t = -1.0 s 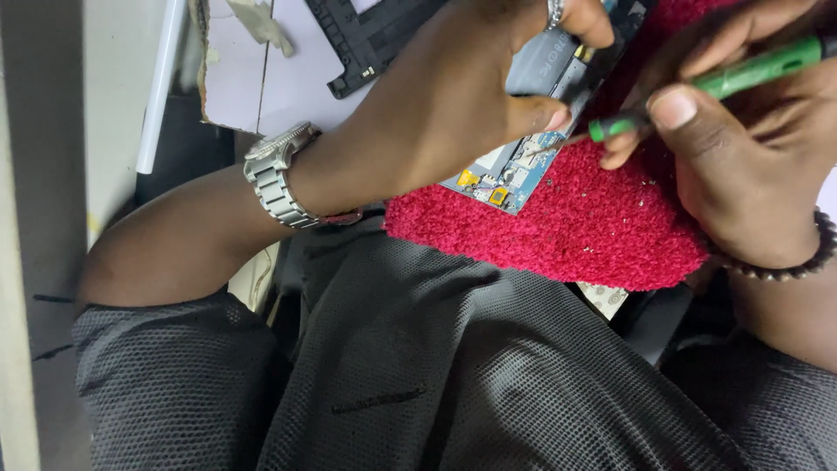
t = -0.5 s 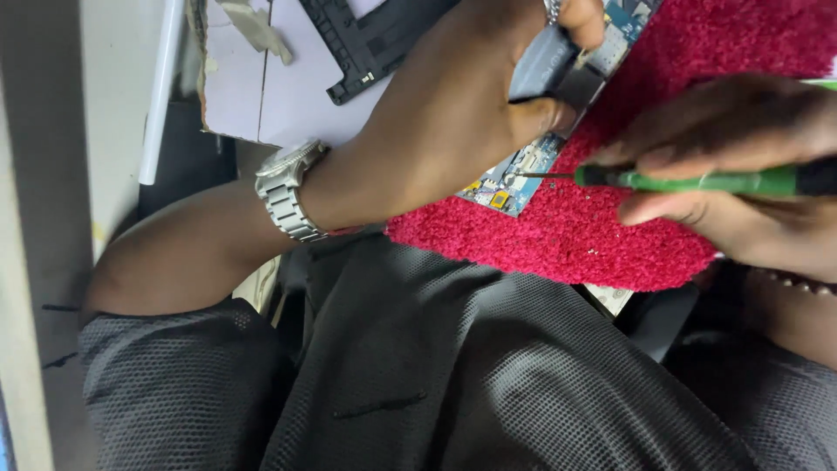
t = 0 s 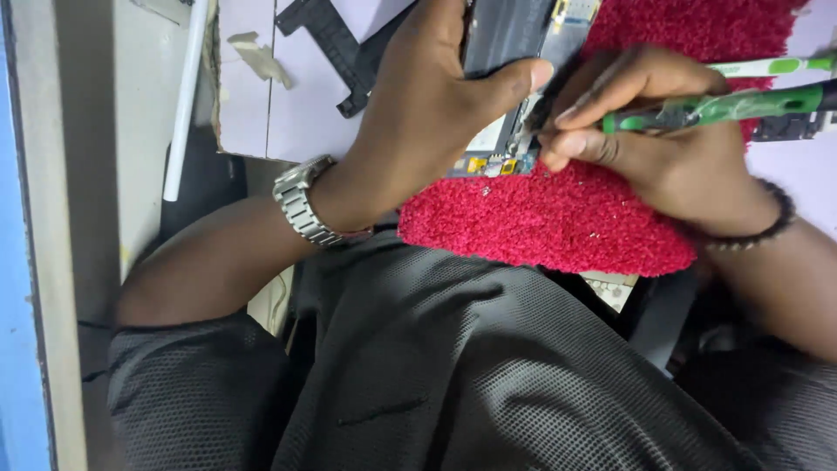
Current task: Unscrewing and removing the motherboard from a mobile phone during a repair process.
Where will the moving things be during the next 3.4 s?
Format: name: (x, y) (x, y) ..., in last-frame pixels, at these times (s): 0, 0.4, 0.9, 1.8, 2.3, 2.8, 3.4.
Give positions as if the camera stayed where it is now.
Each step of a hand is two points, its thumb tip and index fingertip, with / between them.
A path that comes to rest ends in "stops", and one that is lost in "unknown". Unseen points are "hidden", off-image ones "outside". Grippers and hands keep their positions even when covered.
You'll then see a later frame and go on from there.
opened mobile phone: (521, 59) (529, 32) (532, 23) (438, 74) (462, 79) (467, 91) (460, 85)
green precision screwdriver: (693, 113) (696, 60) (684, 96) (572, 160) (554, 187) (553, 184) (562, 177)
left hand: (544, 71)/(515, 5) (543, 57)/outside (550, 67)/outside (488, 66)/(467, 55) (552, 167)/(465, 20) (542, 242)/(473, 18) (536, 225)/(480, 22)
right hand: (554, 150)/(565, 132) (570, 116)/(608, 75) (606, 85)/(618, 66) (525, 112)/(532, 99) (537, 166)/(529, 131) (512, 159)/(522, 135) (526, 140)/(534, 137)

